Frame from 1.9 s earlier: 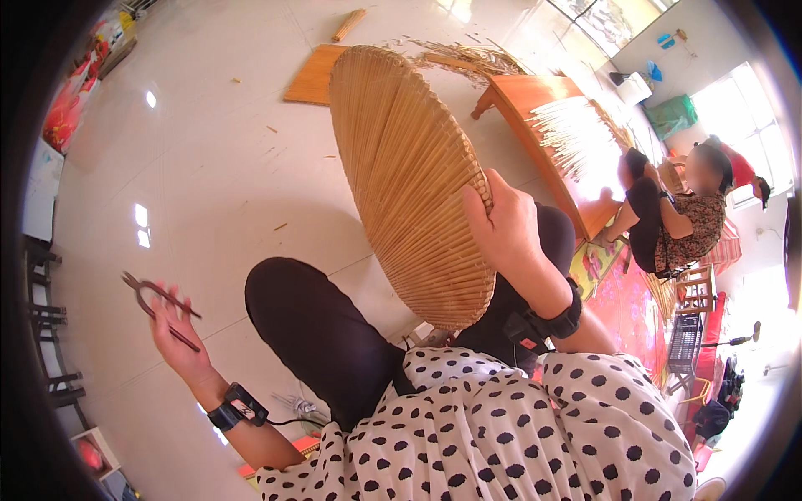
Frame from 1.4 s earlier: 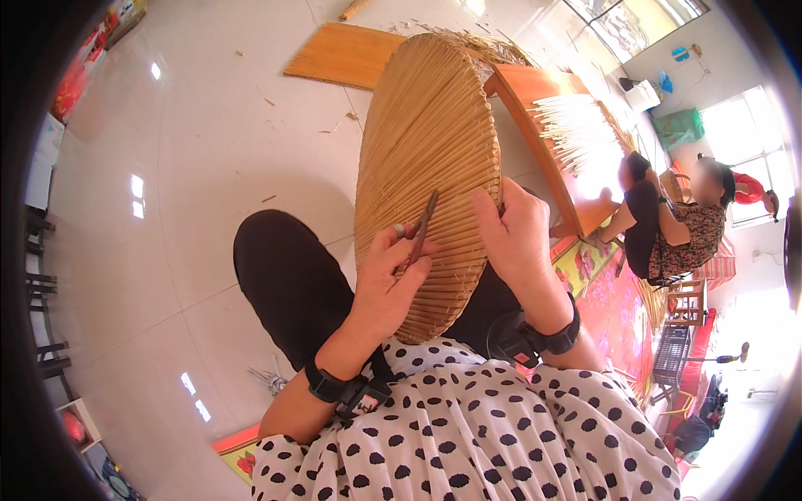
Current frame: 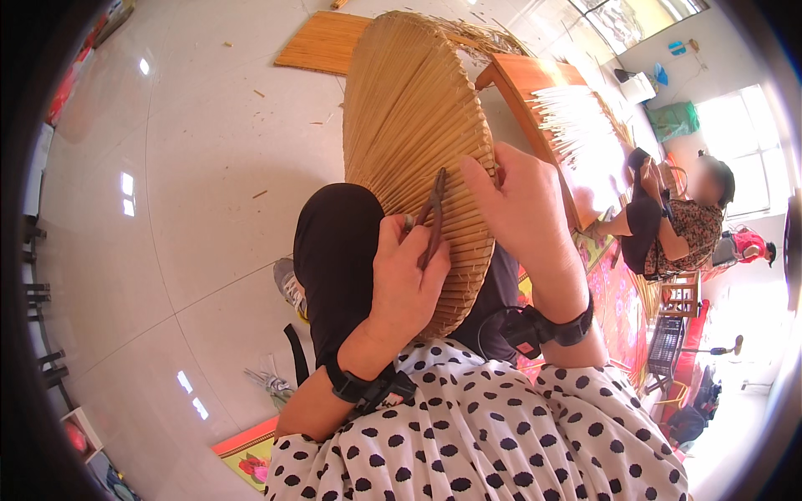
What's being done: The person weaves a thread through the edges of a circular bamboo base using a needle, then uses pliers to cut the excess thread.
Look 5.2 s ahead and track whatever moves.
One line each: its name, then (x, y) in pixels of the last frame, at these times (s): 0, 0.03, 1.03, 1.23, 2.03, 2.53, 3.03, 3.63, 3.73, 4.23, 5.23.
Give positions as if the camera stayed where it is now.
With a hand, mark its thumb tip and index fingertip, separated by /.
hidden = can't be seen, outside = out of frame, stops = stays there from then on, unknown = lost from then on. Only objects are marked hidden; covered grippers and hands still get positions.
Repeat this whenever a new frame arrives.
round bamboo base: (416, 163) (416, 162) (408, 162) (406, 163) (423, 177) (426, 173) (414, 172) (415, 142) (412, 147) (430, 151) (434, 140)
dark metal pliers: (432, 215) (432, 215) (405, 230) (400, 232) (231, 270) (252, 328) (277, 315) stops
needle with pale thread: hidden hidden hidden hidden hidden hidden hidden hidden hidden (422, 172) (443, 176)
left hand: (442, 247)/(437, 242) (441, 247)/(437, 243) (422, 265)/(416, 260) (416, 269)/(411, 266) (243, 284)/(246, 290) (263, 330)/(257, 338) (278, 149)/(273, 152) (406, 207)/(398, 197) (386, 231)/(371, 224) (381, 199)/(377, 195) (446, 179)/(444, 171)
right hand: (469, 159)/(494, 179) (467, 159)/(493, 179) (447, 163)/(476, 184) (444, 165)/(473, 186) (473, 160)/(495, 180) (470, 164)/(493, 185) (458, 179)/(485, 196) (456, 185)/(481, 198) (475, 176)/(496, 190) (477, 177)/(496, 152) (469, 190)/(483, 161)

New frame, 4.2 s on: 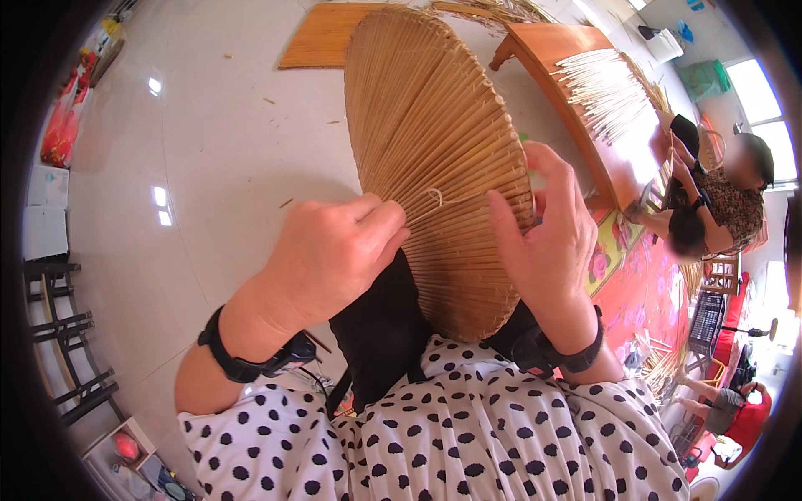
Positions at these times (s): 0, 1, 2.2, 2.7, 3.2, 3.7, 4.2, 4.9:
round bamboo base: (436, 173) (438, 161) (408, 168) (337, 178) (335, 177) (317, 185) (325, 183) (318, 184)
needle with pale thread: (429, 200) (448, 211) (379, 219) hidden hidden hidden hidden hidden
left hand: (389, 234)/(382, 234) (453, 213)/(449, 206) (358, 240)/(360, 246) (254, 286)/(239, 248) (236, 329)/(211, 299) (220, 329)/(199, 300) (219, 328)/(198, 298) (220, 352)/(197, 319)
right hand: (492, 197)/(512, 167) (484, 212)/(495, 183) (443, 267)/(449, 190) (390, 344)/(378, 224) (400, 350)/(378, 241) (392, 349)/(421, 280) (391, 347)/(415, 290) (382, 343)/(401, 289)

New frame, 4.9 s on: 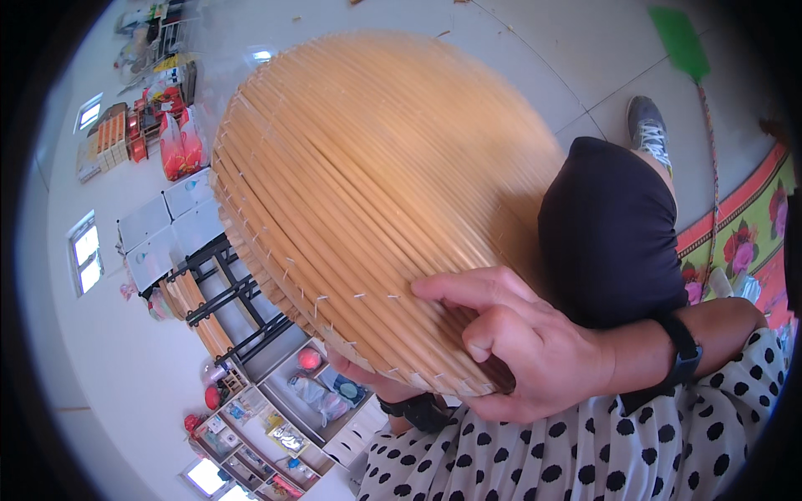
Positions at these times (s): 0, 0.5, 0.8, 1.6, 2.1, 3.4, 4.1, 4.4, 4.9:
round bamboo base: (386, 207) (381, 244) (401, 277) (409, 220) (425, 214) (452, 211) (450, 195) (457, 189) (455, 183)
needle with pale thread: hidden hidden hidden (356, 271) (398, 258) (434, 254) (453, 218) (503, 227) (477, 198)
left hand: (345, 353)/(328, 320) (326, 342)/(331, 330) (334, 316)/(357, 330) (366, 293)/(392, 302) (386, 268)/(389, 267) (419, 255)/(407, 262) (494, 272)/(475, 279) (526, 299)/(532, 291) (494, 240)/(501, 238)
right hand: (462, 391)/(481, 354) (473, 391)/(485, 373) (503, 364)/(501, 304) (511, 273)/(483, 198) (517, 271)/(510, 199) (555, 287)/(549, 191) (555, 276)/(542, 164) (579, 273)/(568, 156) (561, 260)/(547, 134)

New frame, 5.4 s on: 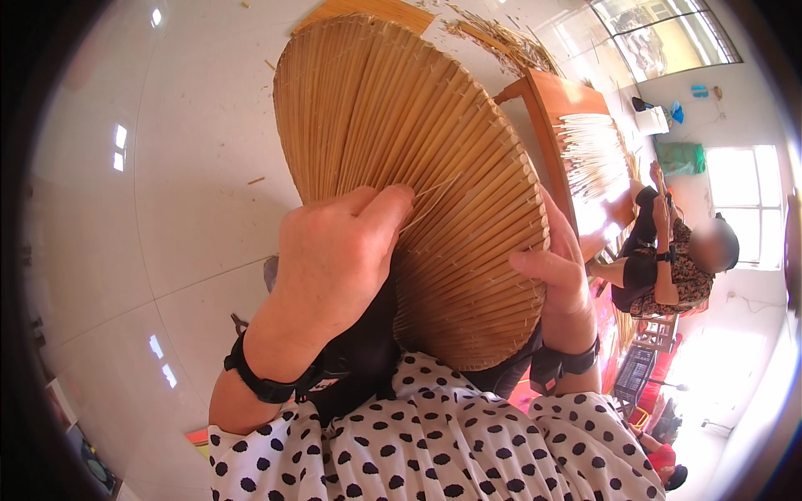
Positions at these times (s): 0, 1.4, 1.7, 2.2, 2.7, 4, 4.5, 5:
round bamboo base: (415, 188) (403, 195) (375, 226) (291, 300) (268, 312) (279, 319) stops
needle with pale thread: (430, 193) (419, 204) (359, 243) hidden hidden hidden hidden hidden
left hand: (392, 211)/(399, 200) (353, 230)/(385, 209) (295, 267)/(326, 249) (201, 362)/(205, 345) (130, 384)/(144, 343) (213, 403)/(189, 368) (200, 404)/(167, 364) (196, 408)/(158, 359)
right hand: (520, 259)/(493, 176) (507, 281)/(477, 191) (455, 329)/(426, 227) (365, 442)/(317, 347) (356, 471)/(293, 373) (365, 472)/(295, 380) (365, 472)/(299, 385) (370, 472)/(302, 381)

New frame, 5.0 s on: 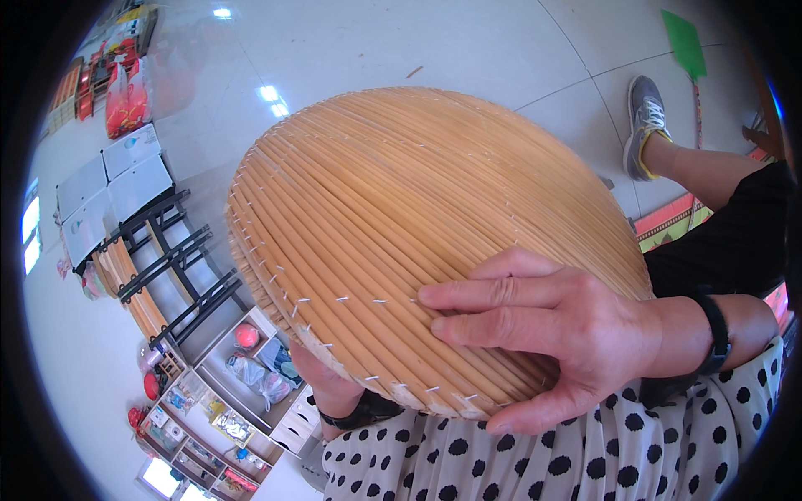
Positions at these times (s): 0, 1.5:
round bamboo base: (432, 250) (460, 288)
left hand: (363, 329)/(325, 291) (369, 333)/(363, 318)
right hand: (492, 434)/(446, 328) (503, 403)/(448, 339)

